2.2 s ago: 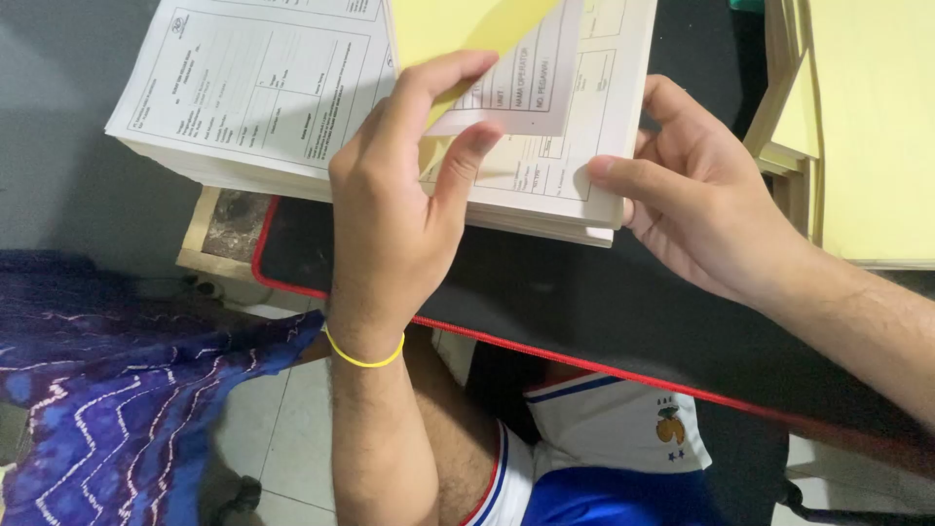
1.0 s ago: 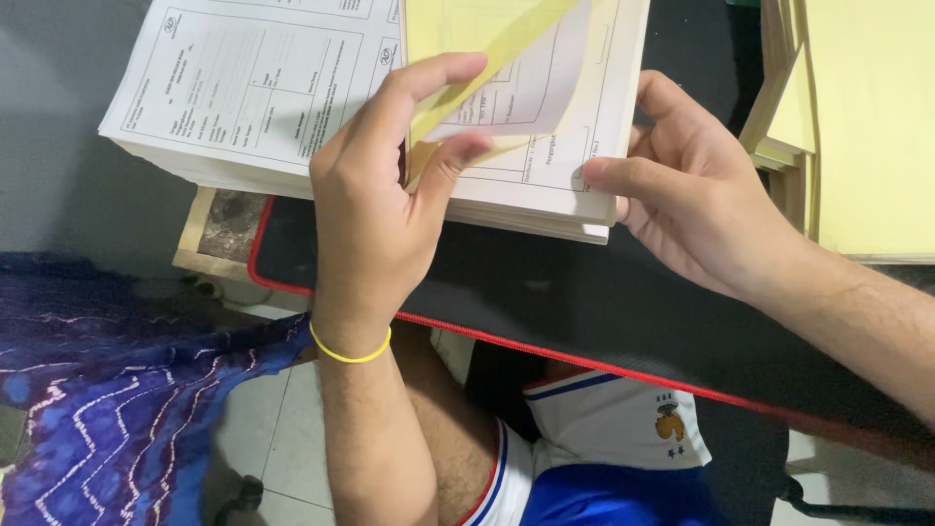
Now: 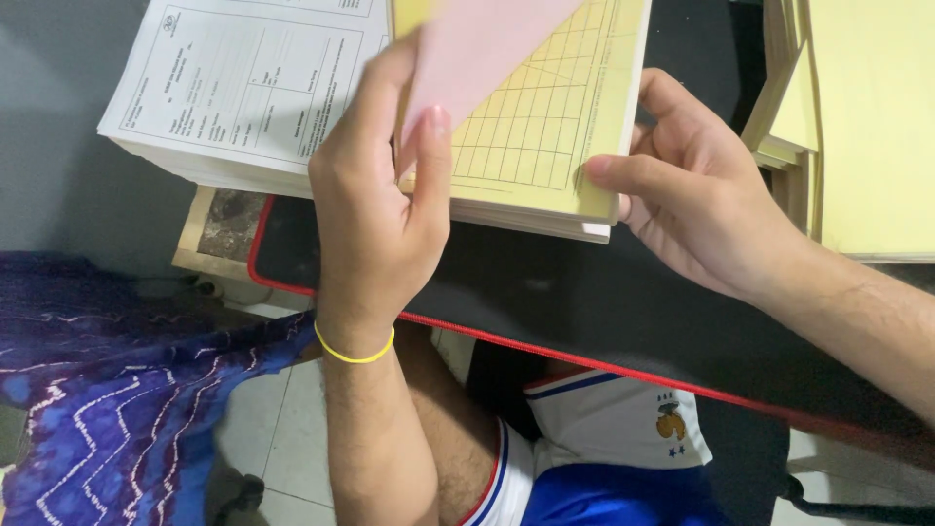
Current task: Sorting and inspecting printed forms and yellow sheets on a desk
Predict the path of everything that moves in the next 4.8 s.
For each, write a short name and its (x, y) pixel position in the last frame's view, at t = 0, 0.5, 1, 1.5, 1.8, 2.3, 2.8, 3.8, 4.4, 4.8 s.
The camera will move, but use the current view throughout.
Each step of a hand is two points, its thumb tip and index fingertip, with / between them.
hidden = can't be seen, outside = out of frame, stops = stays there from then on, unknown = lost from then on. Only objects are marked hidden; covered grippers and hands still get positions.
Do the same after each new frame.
left hand: (429, 109)/(428, 39) (439, 129)/(510, 128) (419, 166)/(467, 58) (529, 166)/(499, 80) (442, 136)/(478, 59) (412, 98)/(440, 23) (539, 159)/(504, 69) (548, 159)/(507, 96) (409, 86)/(409, 27) (539, 166)/(484, 51)
right hand: (599, 166)/(582, 91) (590, 161)/(579, 87) (605, 162)/(587, 99) (585, 160)/(582, 89) (602, 165)/(584, 97) (595, 171)/(582, 89) (587, 164)/(583, 92) (587, 144)/(578, 180) (592, 149)/(564, 155) (602, 143)/(568, 147)

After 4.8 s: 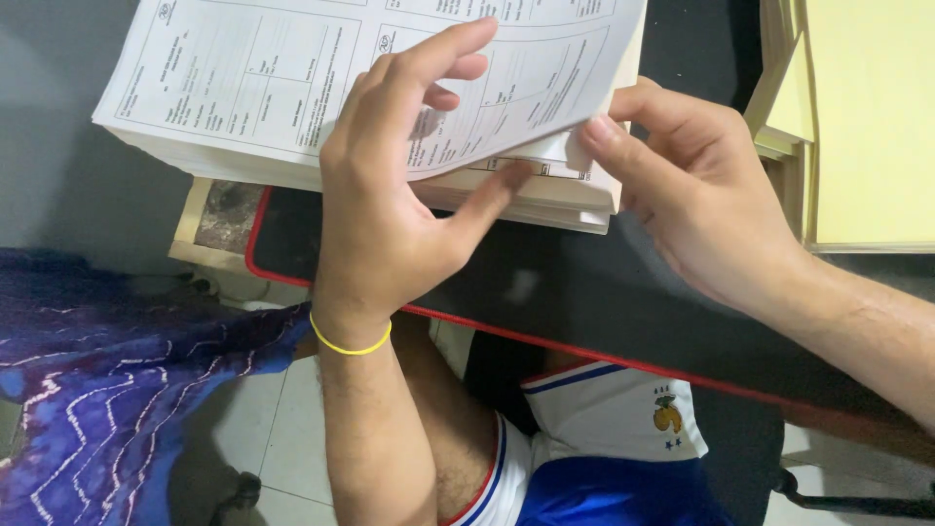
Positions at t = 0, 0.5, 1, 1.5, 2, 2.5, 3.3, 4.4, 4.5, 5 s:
left hand: (537, 153)/(482, 36) (551, 160)/(520, 85) (459, 160)/(485, 49) (469, 95)/(427, 175) (499, 115)/(498, 92) (545, 164)/(510, 108) (458, 114)/(527, 93) (497, 142)/(486, 43) (475, 131)/(482, 42) (460, 166)/(494, 51)
right hand: (599, 131)/(565, 135) (572, 164)/(603, 52) (596, 123)/(567, 115) (590, 121)/(567, 123) (645, 54)/(570, 126) (624, 79)/(572, 119) (575, 154)/(600, 64) (596, 131)/(644, 55) (614, 127)/(650, 60) (603, 122)/(648, 59)

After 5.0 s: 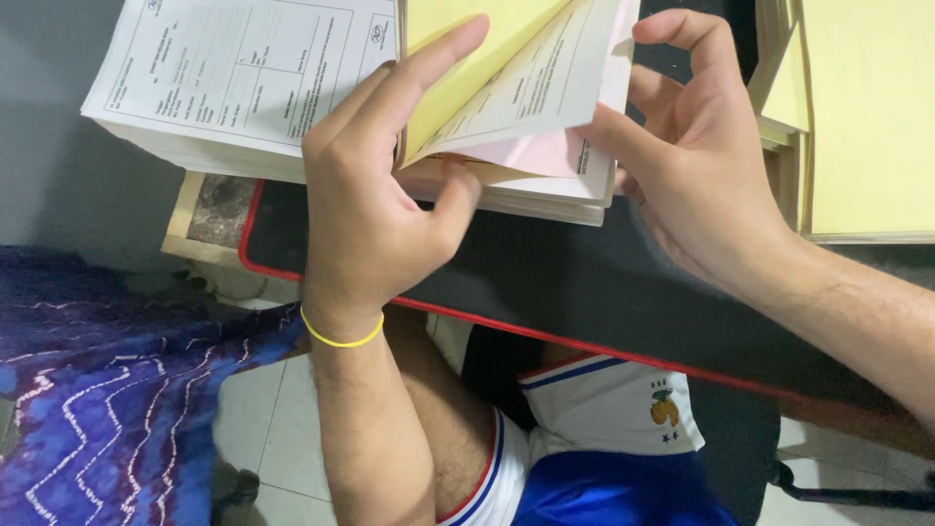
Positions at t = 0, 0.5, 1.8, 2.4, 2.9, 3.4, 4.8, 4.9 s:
bundle of white, pink and yellow forms: (365, 58) (331, 61) outside outside outside outside outside outside
left hand: (449, 156)/(481, 38) (465, 114)/(435, 49) (552, 440)/(474, 384) (603, 368)/(479, 281) unknown
right hand: (593, 110)/(638, 47) (745, 27)/(707, 32) outside outside outside outside outside outside

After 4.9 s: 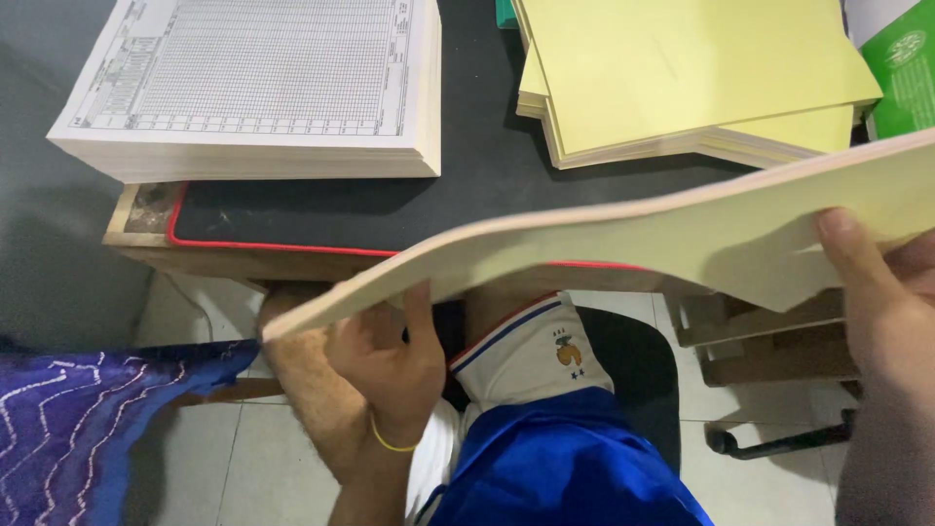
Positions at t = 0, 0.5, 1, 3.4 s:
bundle of white, pink and yellow forms: (643, 234) (600, 114) (602, 105) (692, 39)
left hand: (424, 281)/(399, 272) (412, 194)/(355, 157) (395, 185)/(363, 154) (567, 22)/(538, 4)
right hand: (834, 213)/(857, 178) (749, 190)/(789, 145) (748, 194)/(813, 141) (840, 71)/(879, 40)

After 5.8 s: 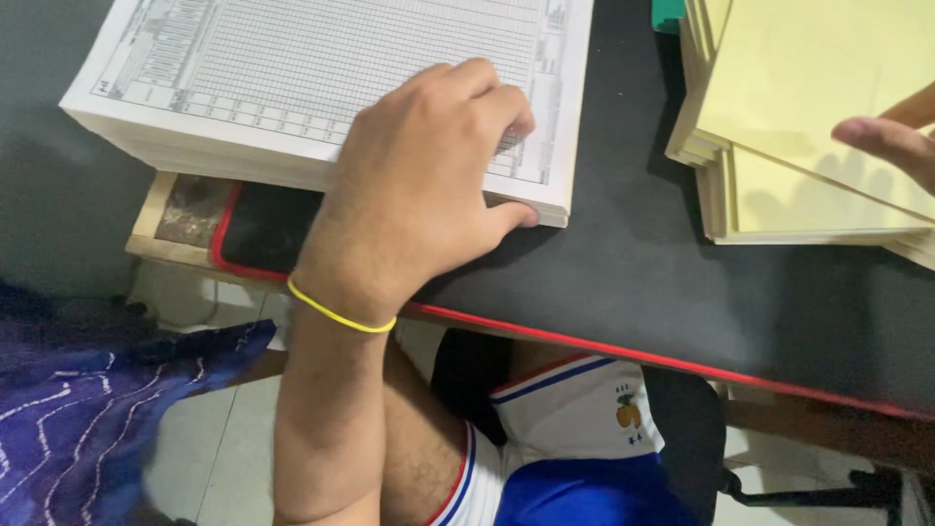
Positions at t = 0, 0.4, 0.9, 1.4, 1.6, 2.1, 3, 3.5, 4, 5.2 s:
stack of grid-printed forms: (343, 66) (338, 58) (348, 48) (353, 37) (351, 41) (352, 47) (351, 42) (350, 45) stops
left hand: (536, 232)/(514, 140) (516, 133)/(472, 136) (535, 142)/(497, 132) (565, 181)/(503, 89) (568, 183)/(502, 94) (508, 100)/(482, 131) (512, 103)/(513, 90) (497, 111)/(520, 96) (457, 130)/(499, 32) (484, 137)/(494, 42)
right hand: (895, 171)/(850, 107) (600, 99)/(574, 175) (576, 140)/(546, 167) (576, 148)/(540, 144) (578, 149)/(541, 152) (572, 166)/(539, 142) stops

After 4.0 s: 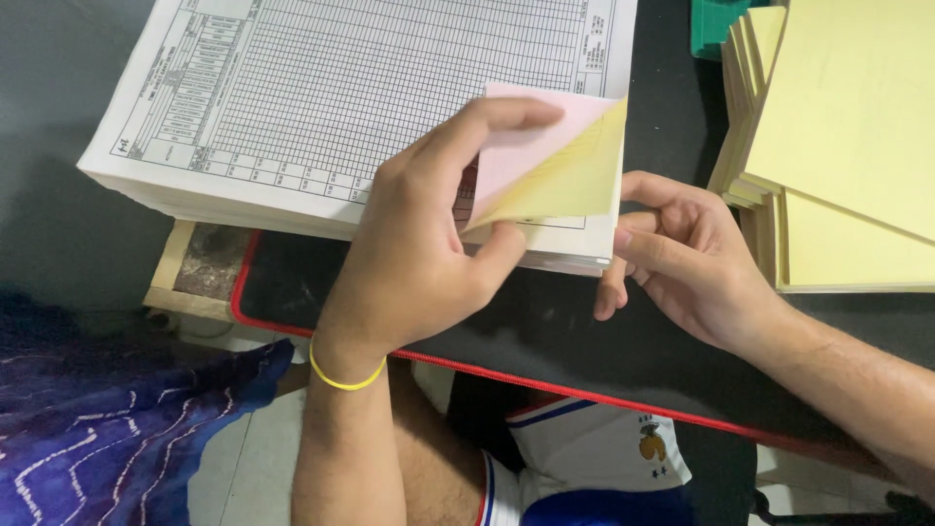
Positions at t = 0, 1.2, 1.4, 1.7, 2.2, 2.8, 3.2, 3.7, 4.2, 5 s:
stack of grid-printed forms: (377, 96) (373, 103) (376, 103) (374, 105) (377, 103) (389, 82) (434, 71) (472, 80) (481, 76) (464, 71)
left hand: (498, 209)/(549, 112) (527, 214)/(542, 120) (500, 228)/(533, 102) (536, 237)/(539, 107) (466, 223)/(518, 75) (484, 187)/(561, 150) (545, 203)/(595, 153) (567, 208)/(606, 165) (583, 217)/(618, 162) (577, 212)/(616, 160)
right hand: (615, 242)/(582, 209) (613, 239)/(579, 210) (615, 240)/(580, 209) (612, 243)/(579, 210) (611, 240)/(582, 213) (614, 238)/(584, 211) (636, 207)/(649, 243) (618, 229)/(621, 246) (618, 238)/(631, 252) (607, 238)/(627, 234)

